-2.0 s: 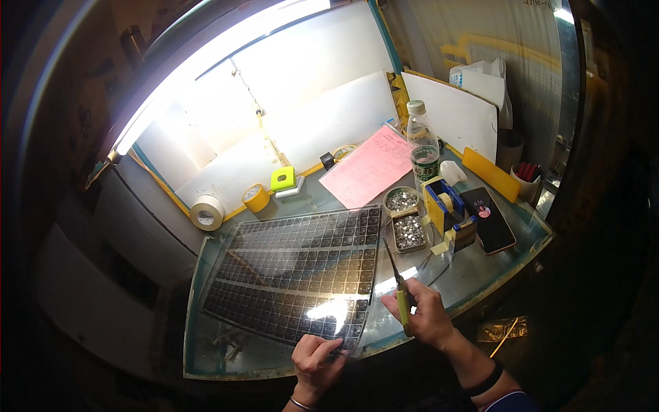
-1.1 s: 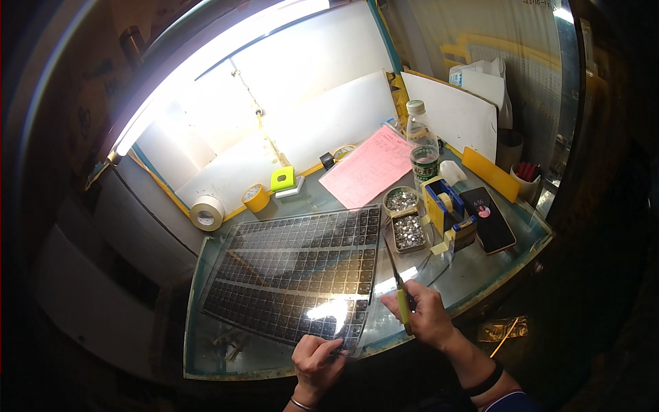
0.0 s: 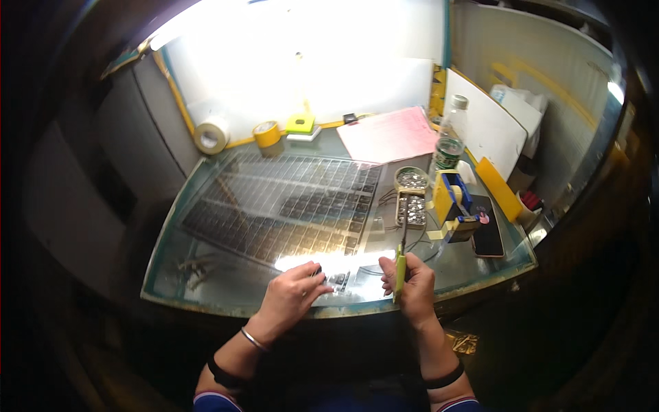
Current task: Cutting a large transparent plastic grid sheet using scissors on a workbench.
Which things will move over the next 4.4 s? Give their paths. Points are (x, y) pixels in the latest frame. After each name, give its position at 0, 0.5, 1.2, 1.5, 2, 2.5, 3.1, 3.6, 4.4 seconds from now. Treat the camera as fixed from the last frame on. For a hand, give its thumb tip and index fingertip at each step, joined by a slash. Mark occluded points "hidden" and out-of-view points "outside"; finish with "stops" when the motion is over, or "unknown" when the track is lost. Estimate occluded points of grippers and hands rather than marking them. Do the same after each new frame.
green-handled scissors: (401, 257) (418, 261) (414, 347) (394, 353) (402, 346) (401, 345) (400, 349) (403, 352) (432, 294)
transparent fine-patterned plastic sheet: (283, 216) (260, 249) (274, 254) (287, 255) (293, 259) (293, 260) (291, 259) (283, 260) (282, 276)
left hand: (327, 288)/(323, 276) (348, 331)/(349, 311) (356, 318)/(371, 329) (382, 321)/(389, 327) (395, 327)/(400, 330) (394, 328)/(400, 331) (387, 330)/(392, 337) (368, 337)/(374, 339) (361, 377)/(367, 379)
right hand: (382, 263)/(389, 273) (397, 268)/(398, 275) (401, 356)/(387, 356) (382, 363)/(366, 363) (387, 351)/(376, 356) (386, 349)/(375, 350) (386, 361)/(371, 365) (393, 368)/(385, 379) (405, 302)/(401, 301)

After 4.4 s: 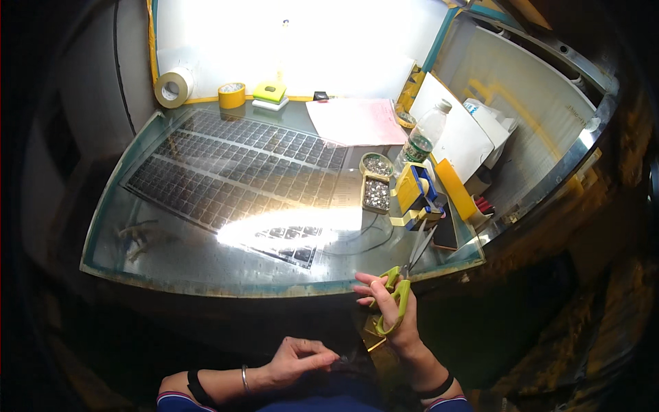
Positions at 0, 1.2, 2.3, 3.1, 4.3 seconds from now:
green-handled scissors: (404, 276) (354, 329) (355, 333) (361, 329) (374, 319)
transparent fine-patterned plastic sheet: (247, 247) (243, 250) (244, 251) (254, 258) (268, 271)
left hand: (329, 358)/(334, 361) (332, 344)/(337, 349) (338, 346)/(340, 354) (346, 354)/(348, 362) (355, 376)/(355, 382)
right hand: (378, 281)/(372, 281) (342, 340)/(339, 347) (341, 342)/(347, 352) (347, 336)/(351, 346) (360, 325)/(361, 336)

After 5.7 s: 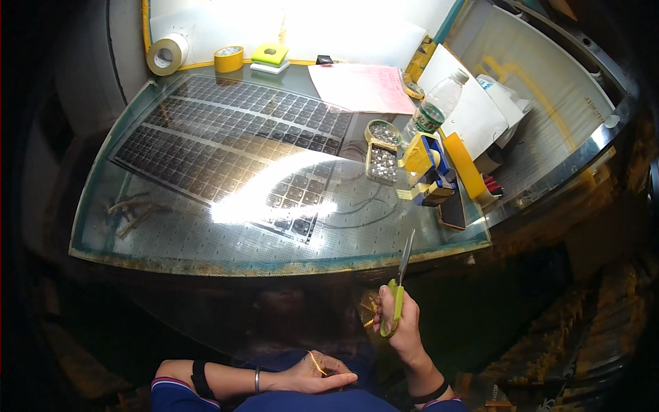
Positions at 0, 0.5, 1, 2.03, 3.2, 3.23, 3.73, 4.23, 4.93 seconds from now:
green-handled scissors: (398, 285) (409, 278) (418, 270) (447, 247) (332, 308) (333, 308) (336, 307) (339, 313) (384, 200)
transparent fine-patterned plastic sheet: (278, 252) (285, 249) (288, 237) (235, 226) (225, 210) (227, 211) (236, 209) (229, 214) (204, 185)
left hand: (353, 379)/(349, 383) (351, 383)/(347, 384) (348, 383)/(344, 382) (340, 369)/(336, 370) (315, 287)/(319, 295) (316, 288)/(320, 296) (323, 293)/(326, 301) (307, 300)/(311, 304) (120, 289)/(105, 265)
right hand: (383, 289)/(379, 303) (396, 280)/(389, 293) (406, 272)/(398, 286) (436, 244)/(431, 256) (325, 316)/(304, 322) (325, 315)/(306, 324) (325, 317)/(304, 322) (338, 327)/(323, 334) (371, 207)/(363, 217)

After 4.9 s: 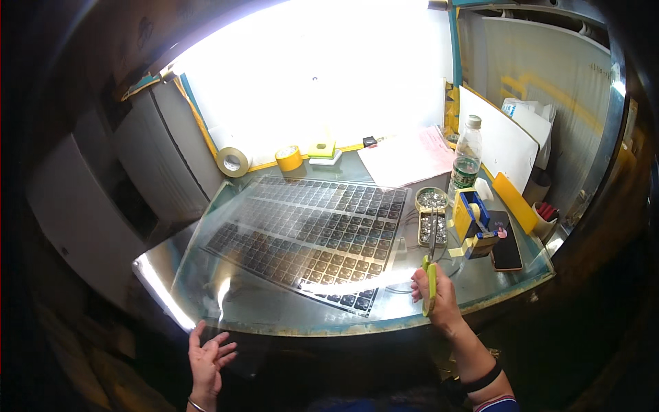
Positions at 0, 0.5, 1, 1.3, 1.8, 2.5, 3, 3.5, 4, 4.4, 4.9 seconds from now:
green-handled scissors: (430, 263) (431, 263) (458, 271) (454, 344) (423, 353) (420, 362) (457, 320) (480, 293) (436, 322) (434, 352) (421, 358)
transparent fine-patterned plastic sheet: (283, 270) (292, 280) (321, 291) (316, 275) (313, 281) (316, 278) (312, 295) (333, 290) (307, 288) (316, 284) (328, 282)
left hand: (214, 341)/(202, 323) (173, 312)/(164, 297) (393, 368)/(403, 365) (408, 331)/(416, 336) (413, 338)/(417, 341) (402, 345)/(405, 348) (397, 383)/(404, 385) (390, 387)/(393, 390) (229, 340)/(233, 343) (359, 357)/(365, 366) (381, 336)/(398, 339)
right hand: (418, 271)/(416, 280) (418, 273)/(417, 281) (440, 282)/(433, 287) (442, 350)/(428, 350) (413, 357)/(399, 367) (418, 371)/(398, 379) (441, 329)/(433, 331) (430, 308)/(444, 305) (402, 340)/(404, 339) (412, 362)/(401, 364) (408, 364)/(393, 367)

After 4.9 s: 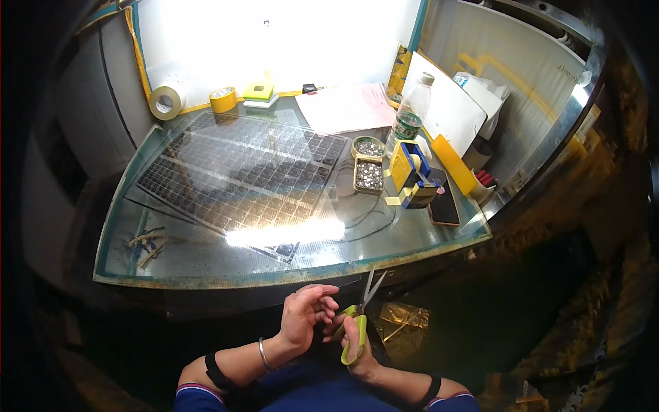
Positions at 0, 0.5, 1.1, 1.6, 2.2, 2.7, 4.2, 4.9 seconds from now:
green-handled scissors: (360, 311) (356, 305) (356, 309) (364, 310) (378, 211) hidden (376, 210) (364, 211)
transparent fine-patterned plastic sheet: (257, 227) (261, 226) (260, 231) (240, 228) (165, 214) (81, 248) hidden hidden
black grid plastic sheet: (242, 173) (242, 173) (242, 173) (242, 173) (242, 173) (242, 173) (242, 173) (222, 179)
left hand: (317, 286)/(335, 290) (342, 291)/(347, 297) (339, 296)/(344, 307) (307, 305)/(313, 309) (128, 315)/(136, 313) (84, 317)/(83, 312) (205, 257)/(180, 207) (196, 248)/(200, 239)
right hand: (348, 318)/(332, 322) (346, 310)/(332, 319) (347, 317)/(330, 325) (352, 323)/(347, 335) (367, 223)/(356, 225) (379, 220)/(366, 221) (362, 213)/(355, 225) (349, 218)/(344, 228)

